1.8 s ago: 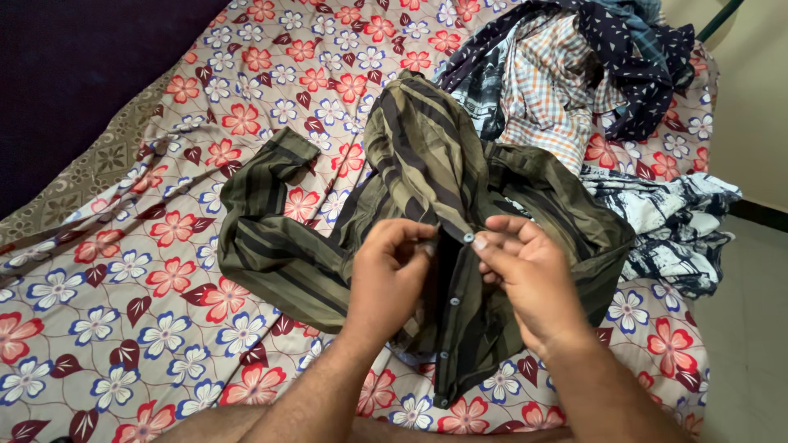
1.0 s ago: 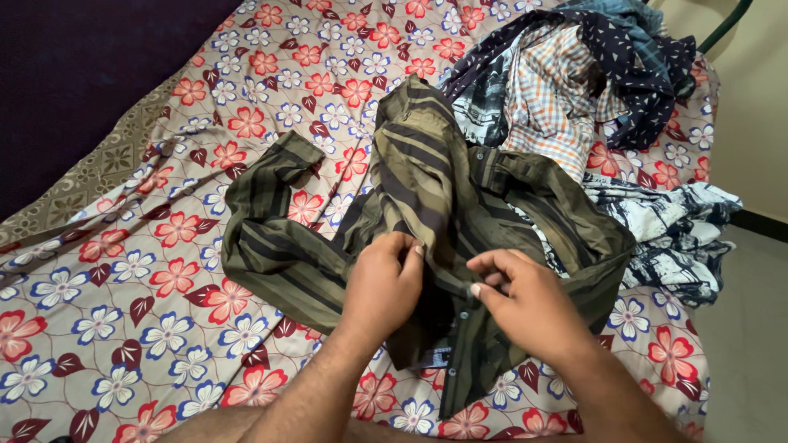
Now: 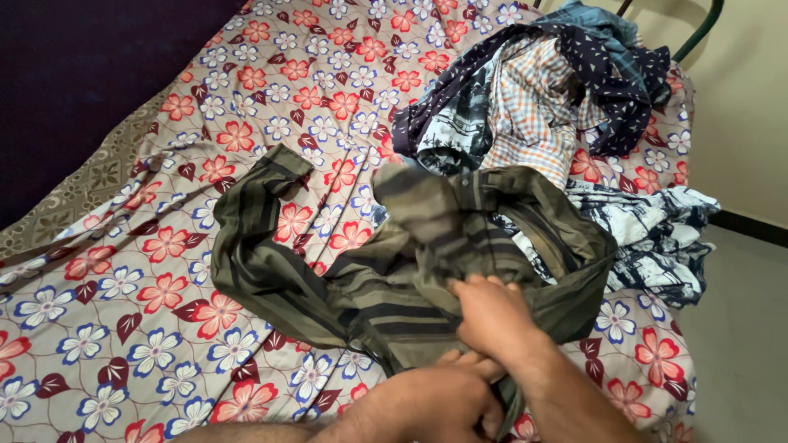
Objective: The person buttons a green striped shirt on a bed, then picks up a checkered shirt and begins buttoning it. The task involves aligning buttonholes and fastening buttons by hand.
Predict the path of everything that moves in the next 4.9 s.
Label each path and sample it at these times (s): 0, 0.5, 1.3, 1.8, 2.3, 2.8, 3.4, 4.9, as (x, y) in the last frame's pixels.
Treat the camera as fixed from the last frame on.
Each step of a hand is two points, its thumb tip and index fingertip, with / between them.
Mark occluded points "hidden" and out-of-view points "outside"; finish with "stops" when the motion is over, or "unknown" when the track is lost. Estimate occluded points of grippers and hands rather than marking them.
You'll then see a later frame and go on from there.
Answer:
green striped shirt: (412, 271) (444, 243) (448, 248) (440, 246) (441, 244) (446, 240) (444, 239) (444, 234)
left hand: outside/(493, 442) (430, 274)/(425, 272) (434, 260)/(434, 230) (431, 261)/(420, 229) (430, 247)/(414, 239) (439, 261)/(430, 236) (439, 259)/(433, 255) (441, 271)/(437, 258)
right hand: (456, 331)/(449, 288) (542, 191)/(539, 169) (464, 263)/(463, 254) (453, 274)/(456, 264) (446, 265)/(462, 235) (459, 259)/(461, 248) (460, 263)/(459, 252) (461, 264)/(458, 254)

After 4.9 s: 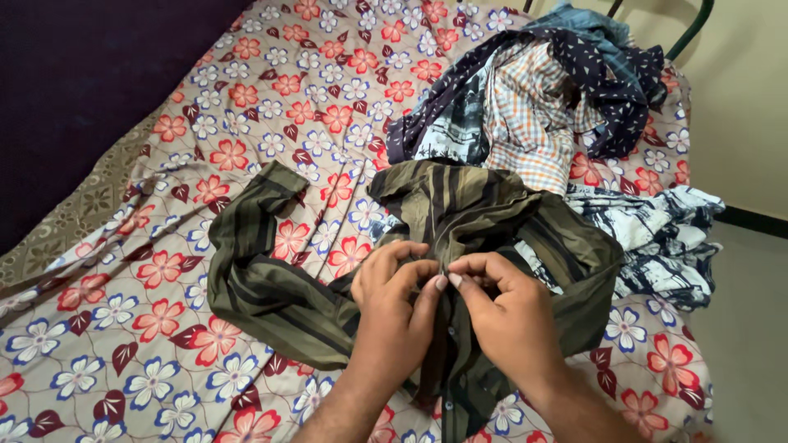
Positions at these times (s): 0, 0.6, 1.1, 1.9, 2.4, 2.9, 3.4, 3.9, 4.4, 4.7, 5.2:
green striped shirt: (441, 246) (443, 247) (445, 244) (432, 259) (430, 260) (433, 264) (437, 251) (440, 248) (438, 241) (441, 244) (442, 251)
left hand: (439, 284)/(434, 271) (440, 286)/(436, 273) (439, 287)/(437, 276) (378, 254)/(379, 244) (420, 290)/(422, 280) (409, 276)/(404, 283) (434, 275)/(434, 278) (442, 272)/(440, 267) (439, 281)/(436, 260) (435, 279)/(425, 267) (429, 274)/(412, 258)
right hand: (459, 276)/(456, 267) (461, 276)/(457, 267) (455, 282)/(456, 263) (506, 264)/(498, 239) (446, 325)/(434, 298) (452, 346)/(446, 328) (450, 288)/(451, 271) (463, 284)/(463, 252) stops

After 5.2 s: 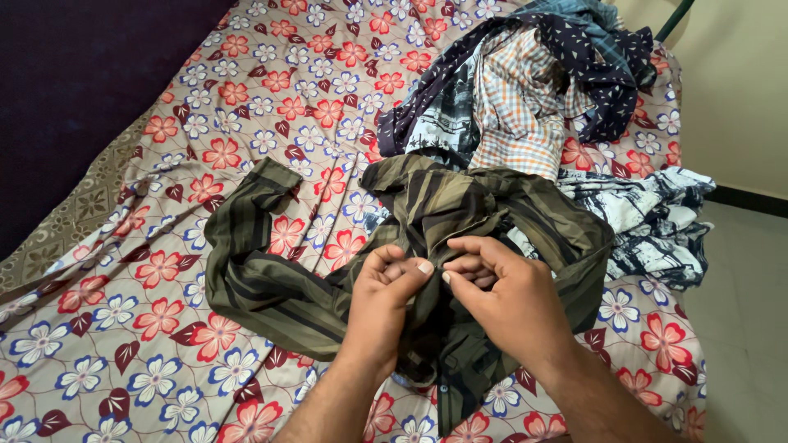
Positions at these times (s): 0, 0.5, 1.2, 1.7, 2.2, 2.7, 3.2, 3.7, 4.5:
left hand: (421, 267)/(404, 252) (422, 266)/(408, 250) (426, 268)/(409, 252) (424, 268)/(408, 259) (429, 266)/(425, 251) (442, 273)/(443, 247) (440, 276)/(440, 253) (433, 266)/(433, 254) (437, 269)/(435, 248)
right hand: (452, 277)/(454, 243) (450, 278)/(452, 248) (454, 278)/(454, 253) (447, 279)/(451, 263) (455, 271)/(456, 254) (459, 263)/(458, 252) (458, 263)/(457, 253) (455, 266)/(459, 254) (456, 267)/(451, 254)

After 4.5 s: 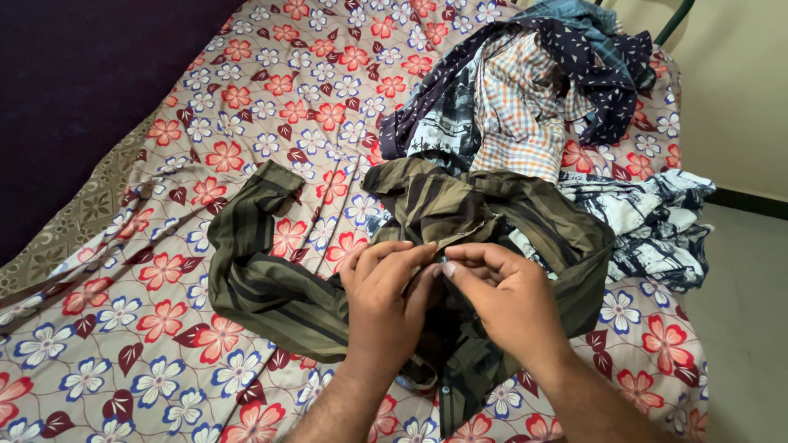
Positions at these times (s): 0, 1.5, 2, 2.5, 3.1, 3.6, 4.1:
green striped shirt: (433, 231) (427, 257) (421, 246) (427, 259) (427, 237) stops
left hand: (434, 271)/(431, 251) (415, 289)/(411, 284) (401, 261)/(393, 253) (411, 277)/(406, 279) (433, 273)/(433, 259) (435, 284)/(429, 271) (423, 275)/(415, 261)
right hand: (453, 270)/(448, 256) (422, 346)/(413, 332) (443, 322)/(429, 299) (447, 305)/(449, 273) (450, 283)/(454, 247) (452, 289)/(449, 245) (442, 287)/(438, 248)

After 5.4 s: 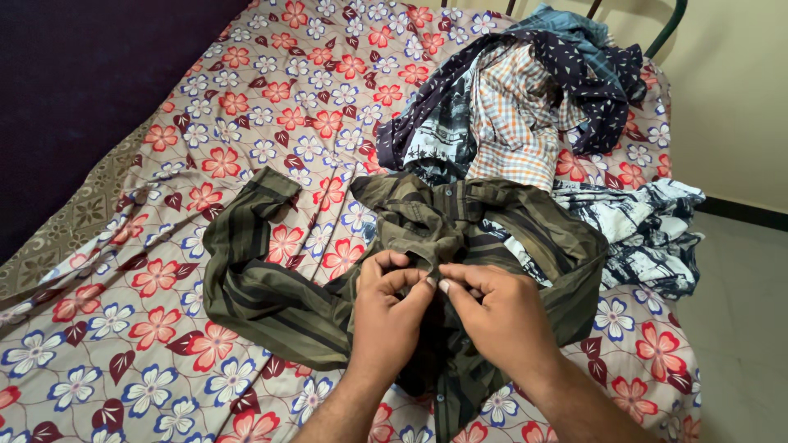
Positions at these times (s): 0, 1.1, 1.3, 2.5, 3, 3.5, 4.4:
green striped shirt: (425, 252) (424, 249) (424, 245) (425, 248) (428, 263) (418, 279) (370, 257)
left hand: (429, 282)/(428, 283) (439, 286)/(436, 278) (438, 285)/(430, 258) (437, 289)/(443, 273) (411, 269)/(336, 200) (315, 240)/(313, 227) (404, 275)/(416, 268)
right hand: (449, 286)/(448, 268) (454, 284)/(448, 268) (456, 279)/(452, 260) (454, 281)/(447, 266) (527, 232)/(535, 200) (542, 273)/(573, 242) (423, 406)/(414, 390)

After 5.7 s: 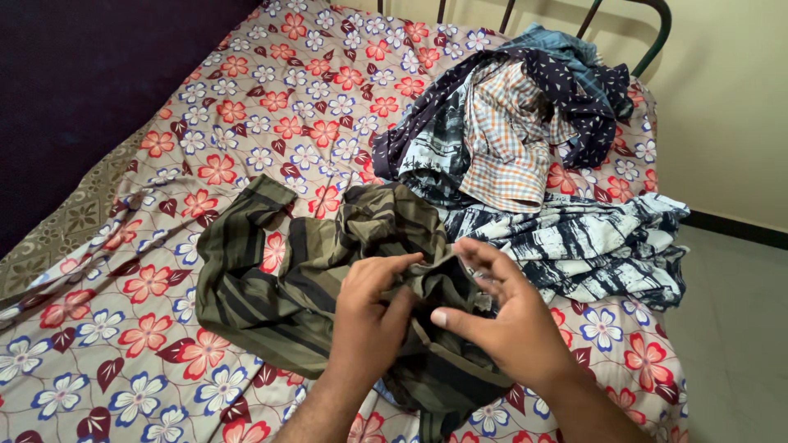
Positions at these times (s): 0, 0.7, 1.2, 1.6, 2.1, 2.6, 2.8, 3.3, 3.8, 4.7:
green striped shirt: (351, 252) (366, 275) (356, 277) (360, 279) (339, 291) (334, 292) (335, 290) (338, 290) (348, 287) (338, 282)
left hand: (408, 289)/(415, 257) (443, 302)/(451, 285) (449, 305)/(435, 263) (461, 311)/(452, 276) (437, 281)/(423, 253) (439, 284)/(431, 263) (434, 282)/(430, 272) (414, 272)/(415, 277) (435, 291)/(443, 291) (436, 295)/(440, 280)
right hand: (443, 309)/(460, 247) (460, 291)/(462, 276) (476, 285)/(471, 269) (475, 282)/(475, 268) (474, 279)/(475, 255) (466, 286)/(467, 263) (463, 290)/(463, 269) (448, 313)/(454, 297) (454, 302)/(458, 280) (460, 302)/(455, 289)

